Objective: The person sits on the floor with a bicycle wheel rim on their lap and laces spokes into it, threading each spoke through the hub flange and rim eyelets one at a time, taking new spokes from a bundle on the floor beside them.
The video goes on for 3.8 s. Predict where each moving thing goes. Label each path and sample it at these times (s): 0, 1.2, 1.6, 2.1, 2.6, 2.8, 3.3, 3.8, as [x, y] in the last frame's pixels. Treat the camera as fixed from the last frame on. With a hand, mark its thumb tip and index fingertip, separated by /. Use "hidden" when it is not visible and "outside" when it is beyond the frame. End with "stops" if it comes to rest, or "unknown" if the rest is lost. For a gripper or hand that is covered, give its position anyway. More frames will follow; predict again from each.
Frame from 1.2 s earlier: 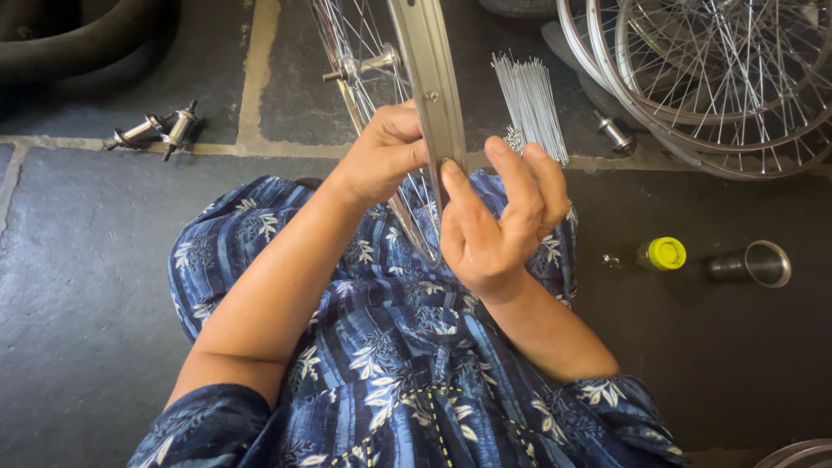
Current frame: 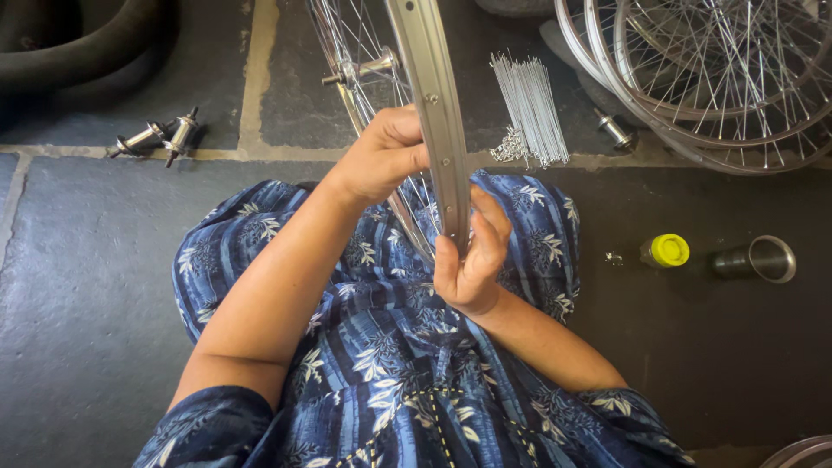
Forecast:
left hand: [438, 153]/[455, 150] [405, 110]/[408, 95] [429, 96]/[426, 85] [412, 93]/[430, 85] [460, 170]/[446, 88] [454, 171]/[445, 92] [457, 177]/[450, 92] [459, 181]/[443, 92]
right hand: [442, 236]/[476, 213] [441, 230]/[473, 214] [440, 230]/[468, 211] [435, 96]/[437, 87] [438, 112]/[446, 108] [430, 111]/[449, 106] [438, 115]/[443, 107] [440, 126]/[440, 111]

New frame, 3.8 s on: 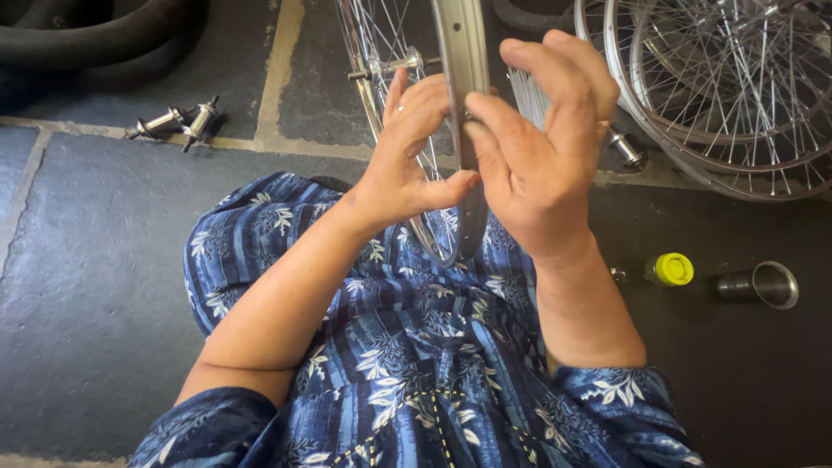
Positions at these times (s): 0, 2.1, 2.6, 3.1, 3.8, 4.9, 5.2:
partly laced bicycle wheel: [408, 66] [401, 59] [355, 31] [325, 12] [331, 19] [323, 34] [302, 34]
single metal spoke: hidden hidden hidden hidden hidden [565, 124] [518, 43]
left hand: [480, 183]/[471, 94] [454, 177]/[474, 100] unknown

